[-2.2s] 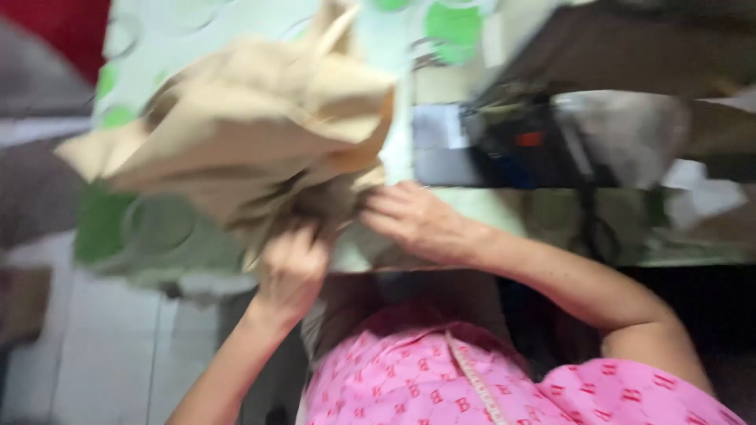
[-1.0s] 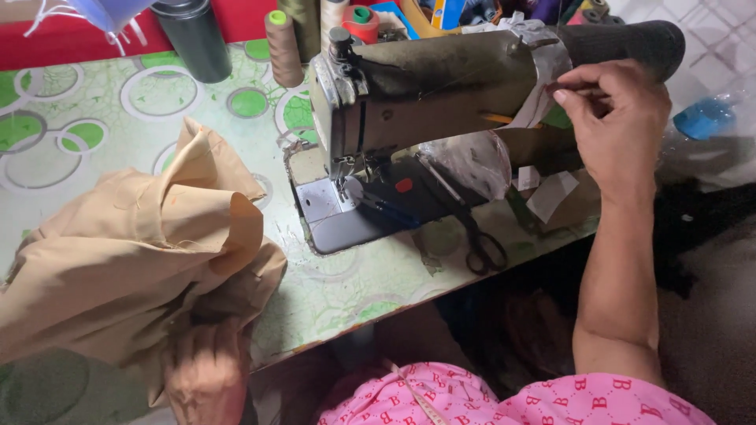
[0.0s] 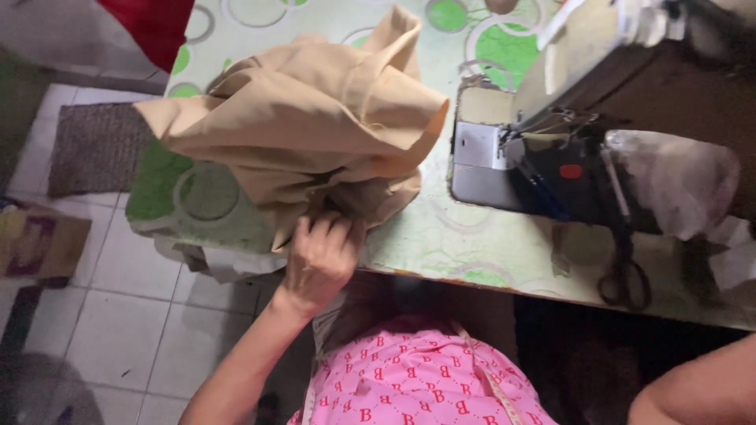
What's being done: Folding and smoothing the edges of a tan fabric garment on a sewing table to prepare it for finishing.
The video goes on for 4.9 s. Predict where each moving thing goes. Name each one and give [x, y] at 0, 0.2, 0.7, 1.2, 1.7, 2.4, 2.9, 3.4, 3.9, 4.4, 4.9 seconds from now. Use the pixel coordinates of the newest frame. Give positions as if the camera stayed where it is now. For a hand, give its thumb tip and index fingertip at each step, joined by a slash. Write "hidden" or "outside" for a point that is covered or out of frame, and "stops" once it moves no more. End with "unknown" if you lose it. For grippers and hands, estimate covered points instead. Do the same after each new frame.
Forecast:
tan fabric shorts: [319, 124] [312, 130] [316, 131] [313, 128] [312, 127] [310, 124] [313, 122] [310, 122] [247, 58] [254, 46] [283, 98]
left hand: [361, 231]/[362, 224] [355, 230]/[357, 229] [344, 237]/[353, 232] [349, 241]/[353, 234] [345, 239]/[350, 234] [350, 215]/[344, 218] [359, 209]/[350, 209] [350, 220]/[347, 223] [258, 145]/[239, 141] [109, 82]/[100, 73] [59, 87]/[23, 51]
right hand: [669, 209]/[663, 197] [513, 248]/[505, 237] [453, 237]/[437, 239] [379, 215]/[370, 222] [365, 228]/[368, 236] [377, 216]/[370, 209] [375, 216]/[372, 208] [384, 211]/[376, 203] [303, 65]/[273, 43] outside [376, 3]/[331, 11]

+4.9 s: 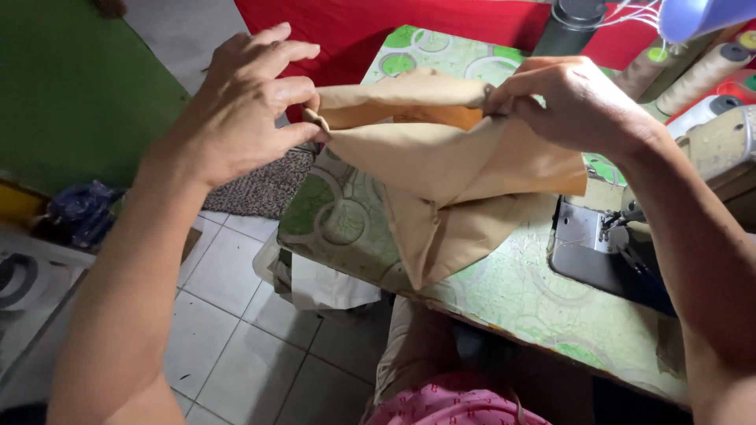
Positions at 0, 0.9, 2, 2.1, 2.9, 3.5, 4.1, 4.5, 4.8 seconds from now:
tan fabric shorts: [443, 159] [447, 167] [464, 72] [468, 109] [492, 177] [486, 171] [479, 182] stops
left hand: [315, 134]/[307, 112] [332, 139]/[339, 133] [378, 60]/[392, 51] [409, 156]/[420, 147] [436, 270]/[440, 256] [465, 252]/[465, 229] [466, 251]/[463, 256] [468, 250]/[468, 250] [467, 258]/[470, 251]
right hand: [522, 106]/[487, 108] [513, 148]/[507, 142] [560, 42]/[556, 47] [550, 155]/[550, 162] [527, 253]/[512, 248] [505, 247]/[493, 230] [503, 249]/[498, 248] [503, 246]/[497, 246] [498, 252]/[492, 249]

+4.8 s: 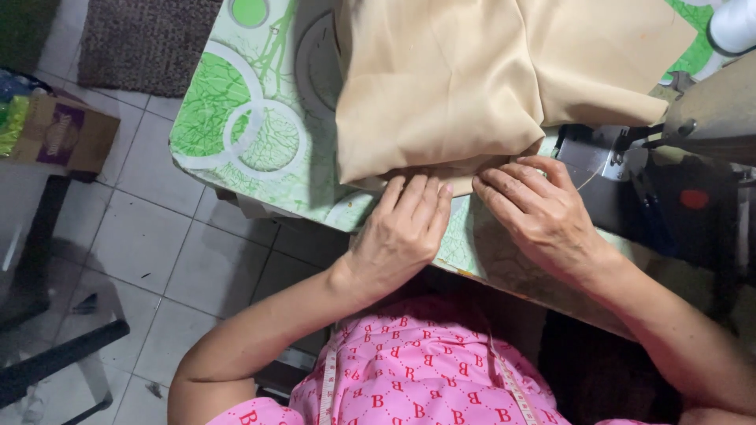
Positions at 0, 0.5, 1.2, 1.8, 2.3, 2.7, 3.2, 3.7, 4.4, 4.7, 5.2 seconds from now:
tan fabric shorts: [472, 80] [477, 83] [490, 74] [485, 71] [478, 80] [480, 82] [478, 88] [468, 72] [464, 73] [468, 73] [474, 75]
left hand: [441, 202]/[446, 190] [434, 193]/[433, 194] [429, 152]/[422, 160] [436, 153]/[424, 153] [435, 163]/[427, 188] [440, 167]/[433, 173] [432, 170]/[437, 172] [432, 160]/[417, 154] [439, 154]/[434, 152] [423, 147]/[428, 155] [407, 145]/[432, 146]
right hand: [484, 194]/[476, 186] [487, 189]/[480, 182] [489, 154]/[481, 148] [484, 145]/[478, 140] [502, 149]/[503, 165] [504, 153]/[492, 163] [492, 163]/[489, 171] [485, 148]/[485, 143] [479, 152]/[475, 136] [489, 137]/[481, 139] [481, 139]/[483, 142]

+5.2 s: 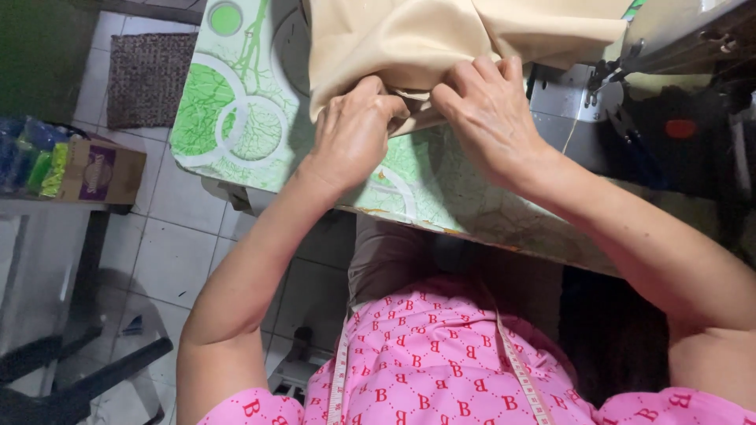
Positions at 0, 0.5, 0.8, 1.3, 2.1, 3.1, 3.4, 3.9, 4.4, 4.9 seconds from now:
tan fabric shorts: [431, 41] [437, 44] [437, 40] [435, 37] [427, 42] [427, 30] [432, 30] [427, 23] [445, 20] [442, 20]
left hand: [381, 118]/[406, 116] [365, 121]/[379, 119] [343, 119]/[361, 120] [333, 115]/[353, 120] [377, 137]/[378, 140] [413, 118]/[414, 124] [423, 113]/[419, 120] [406, 125]/[414, 140] [399, 131]/[409, 146] [400, 126]/[407, 143]
right hand: [450, 101]/[452, 104] [448, 130]/[428, 115] [466, 124]/[422, 116] [480, 127]/[425, 117] [455, 139]/[430, 118] [463, 131]/[436, 119] [487, 61]/[473, 67] [507, 42]/[509, 16] [559, 69]/[539, 40] [522, 63]/[493, 80]

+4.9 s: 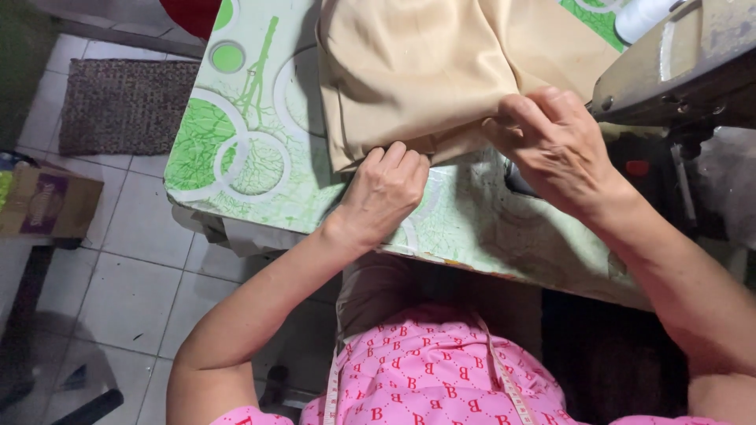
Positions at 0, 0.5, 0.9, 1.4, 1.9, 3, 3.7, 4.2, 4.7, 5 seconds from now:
tan fabric shorts: [446, 73] [448, 75] [443, 88] [443, 95] [440, 76] [448, 70] [449, 97] [444, 107] [439, 108] [440, 102]
left hand: [404, 163]/[411, 179] [398, 159]/[407, 176] [405, 182]/[406, 185] [410, 192]/[408, 190] [409, 166]/[402, 184] [415, 170]/[414, 176] [425, 208]/[422, 202] [427, 220]/[428, 209] [419, 215]/[421, 221] [425, 211]/[412, 216]
right hand: [518, 112]/[493, 126] [504, 132]/[501, 113] [505, 169]/[503, 172] [505, 171]/[505, 174] [480, 139]/[488, 140] [470, 142]/[497, 153] [516, 176]/[500, 173] [529, 181]/[512, 178] [503, 188]/[537, 147] [474, 227]/[457, 203]

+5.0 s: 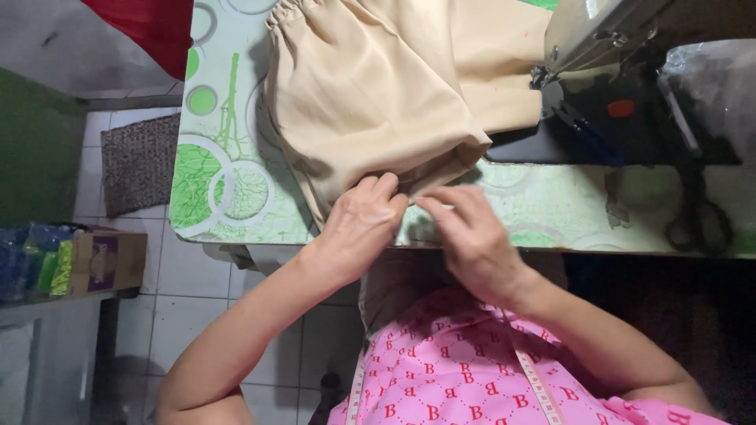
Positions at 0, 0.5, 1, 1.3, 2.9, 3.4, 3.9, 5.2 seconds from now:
tan fabric shorts: [390, 97] [393, 93] [390, 103] [388, 103] [385, 68] [401, 94] [391, 105] [391, 110]
left hand: [400, 203]/[389, 211] [383, 207]/[390, 211] [389, 200]/[393, 175] [390, 203]/[392, 171] [392, 194]/[396, 152] [397, 194]/[396, 149] [389, 199]/[386, 158] [382, 195]/[388, 196]
right hand: [442, 210]/[418, 190] [431, 217]/[402, 194] [451, 206]/[416, 184] [477, 200]/[455, 175] outside unknown

